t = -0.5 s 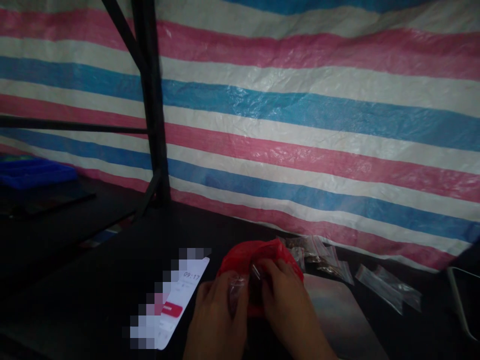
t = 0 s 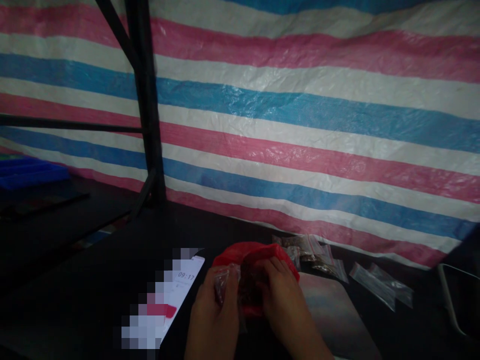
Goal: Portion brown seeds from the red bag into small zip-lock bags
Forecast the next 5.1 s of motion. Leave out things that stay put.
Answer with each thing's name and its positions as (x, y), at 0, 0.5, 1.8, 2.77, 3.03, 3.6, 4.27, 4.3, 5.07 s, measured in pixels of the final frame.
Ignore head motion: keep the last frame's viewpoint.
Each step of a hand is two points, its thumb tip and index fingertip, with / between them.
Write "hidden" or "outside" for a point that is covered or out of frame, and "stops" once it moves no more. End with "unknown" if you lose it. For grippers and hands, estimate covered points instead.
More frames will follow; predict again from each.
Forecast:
small clear zip-lock bag: (228, 288) (220, 282) (225, 282) (235, 283) (224, 283) (225, 284) (214, 275) (214, 275) (237, 283)
small clear plastic scoop cup: hidden hidden (258, 273) (269, 261) (259, 291) (255, 277) (241, 294) (241, 294) (246, 269)
left hand: (235, 264)/(236, 276) (225, 259)/(224, 284) (234, 265)/(224, 259) (238, 276)/(233, 262) (232, 279)/(221, 262) (237, 281)/(232, 268) (232, 270)/(224, 261) (231, 270)/(224, 260) (244, 273)/(244, 263)
right hand: (269, 284)/(254, 272) (279, 290)/(257, 275) (266, 283)/(258, 267) (276, 273)/(256, 257) (277, 304)/(254, 288) (268, 285)/(250, 270) (257, 303)/(241, 283) (256, 303)/(241, 283) (258, 281)/(239, 265)

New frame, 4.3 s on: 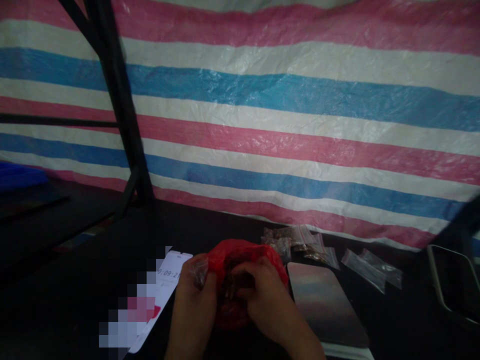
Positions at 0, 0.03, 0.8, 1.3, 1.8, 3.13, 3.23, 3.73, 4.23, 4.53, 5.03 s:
small clear zip-lock bag: (199, 272) (199, 272) (222, 278) (213, 275) (204, 276) (205, 279) (201, 278) (197, 275) (202, 273) (198, 271) (221, 281)
small clear plastic scoop cup: (232, 288) (232, 288) (233, 264) (243, 251) (245, 264) (253, 288) (257, 285) (249, 280) (247, 279) (243, 275) (245, 264)
red plastic bag of brown seeds: (240, 280) (240, 280) (242, 274) (242, 274) (241, 278) (249, 280) (247, 278) (245, 273) (249, 273) stops
left hand: (217, 265)/(211, 256) (216, 265)/(211, 256) (229, 267)/(231, 257) (228, 263)/(225, 260) (216, 266)/(212, 264) (225, 291)/(207, 264) (223, 284)/(203, 261) (225, 282)/(207, 260) (233, 284)/(220, 261) (230, 282)/(219, 264) (237, 270)/(233, 267)
right hand: (246, 297)/(229, 278) (245, 296)/(229, 278) (242, 275)/(221, 260) (250, 257)/(230, 253) (256, 270)/(239, 260) (270, 304)/(248, 289) (273, 300)/(250, 284) (265, 291)/(245, 276) (257, 288)/(243, 269) (253, 284)/(242, 263) (249, 280)/(238, 256)

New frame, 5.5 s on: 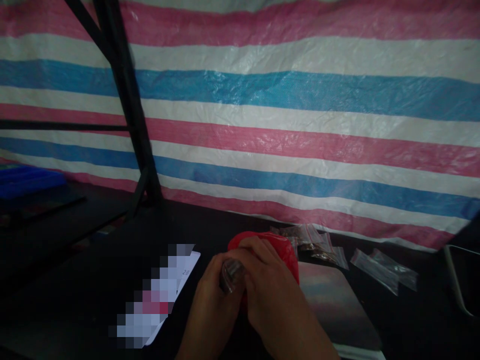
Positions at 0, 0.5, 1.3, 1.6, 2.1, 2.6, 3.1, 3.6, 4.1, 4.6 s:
small clear zip-lock bag: (230, 276) (220, 273) (235, 273) (258, 276) (330, 296) (333, 297) (333, 297) (333, 297) (303, 291) (287, 286)
small clear plastic scoop cup: (236, 267) (256, 249) hidden hidden (261, 271) stops
left hand: (242, 266)/(242, 262) (243, 259)/(237, 263) (246, 274)/(224, 247) (250, 264)/(235, 243) (243, 268)/(242, 264) (273, 297)/(283, 296) (273, 304)/(284, 307) (274, 303)/(288, 309) (290, 282)/(282, 270) (281, 266)/(277, 264)
right hand: (249, 273)/(219, 264) (260, 256)/(244, 244) (247, 267)/(241, 268) (273, 251)/(265, 257) (341, 267)/(334, 274) (358, 259)/(343, 262) (338, 262)/(326, 261) (334, 267)/(323, 265) (305, 270)/(304, 264) (292, 265)/(300, 258)

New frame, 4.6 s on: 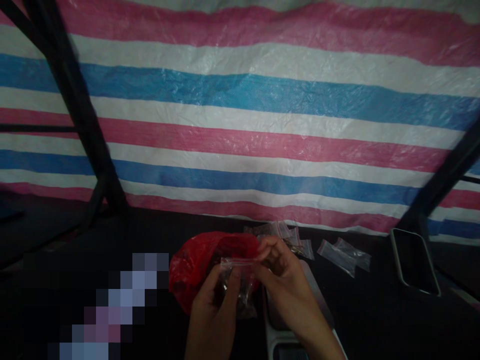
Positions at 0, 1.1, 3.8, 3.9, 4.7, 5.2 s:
small clear zip-lock bag: (239, 286) (236, 279) (271, 232) stops
small clear zip-lock bag: (337, 258) (337, 258) (314, 298) (276, 310) (219, 310) (191, 311)
red plastic bag of brown seeds: (212, 271) (212, 271) (212, 271) (212, 271) (209, 277) (208, 282)
left hand: (241, 266)/(243, 264) (231, 261)/(233, 264) (273, 311)/(266, 275) (273, 312)/(278, 295) unknown
right hand: (250, 264)/(257, 256) (238, 258)/(242, 241) (310, 276)/(310, 277) (280, 320)/(282, 314) (236, 268)/(226, 273) (234, 350)/(223, 345)

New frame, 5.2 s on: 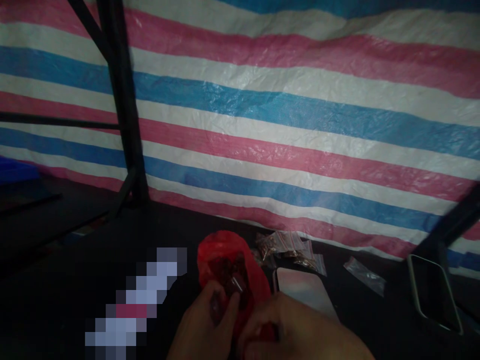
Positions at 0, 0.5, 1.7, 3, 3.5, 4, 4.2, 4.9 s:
small clear zip-lock bag: (217, 308) (207, 299) (190, 287) (166, 285) (194, 296) (214, 304) (224, 300) (206, 278)
red plastic bag of brown seeds: (233, 283) (233, 285) (231, 291) (230, 291) (228, 301) (231, 291) (235, 290) (230, 295)
left hand: (231, 293)/(232, 311) (216, 306)/(214, 307) (219, 280)/(207, 284) (205, 276)/(176, 250) unknown
right hand: (257, 353)/(246, 346) (241, 283)/(238, 275) (252, 318)/(233, 304) unknown

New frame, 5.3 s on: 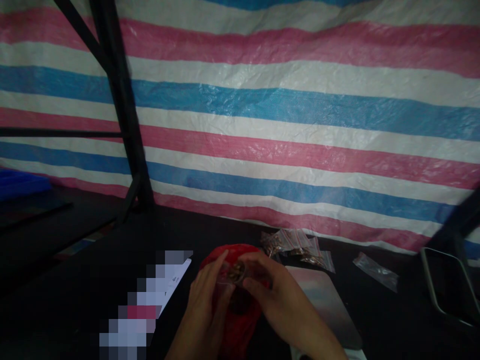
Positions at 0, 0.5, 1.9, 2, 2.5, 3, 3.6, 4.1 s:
small clear zip-lock bag: (224, 280) (227, 286) (204, 276) (192, 279) (224, 282) (204, 277) (225, 278) (214, 271)
small clear plastic scoop cup: (237, 272) (239, 281) (252, 257) (251, 279) (246, 274) (238, 286) (240, 266) (246, 255)
left hand: (226, 282)/(224, 257) (237, 292)/(229, 255) (209, 267)/(211, 257) (199, 267)/(204, 259) (224, 263)/(232, 265) (201, 257)/(207, 260) (229, 279)/(231, 255) (217, 268)/(218, 253)
right hand: (245, 283)/(234, 263) (249, 294)/(230, 280) (258, 265)/(237, 251) (255, 281)/(231, 269) (259, 284)/(241, 267) (247, 292)/(230, 278) (251, 277)/(232, 258) (255, 263)/(233, 250)

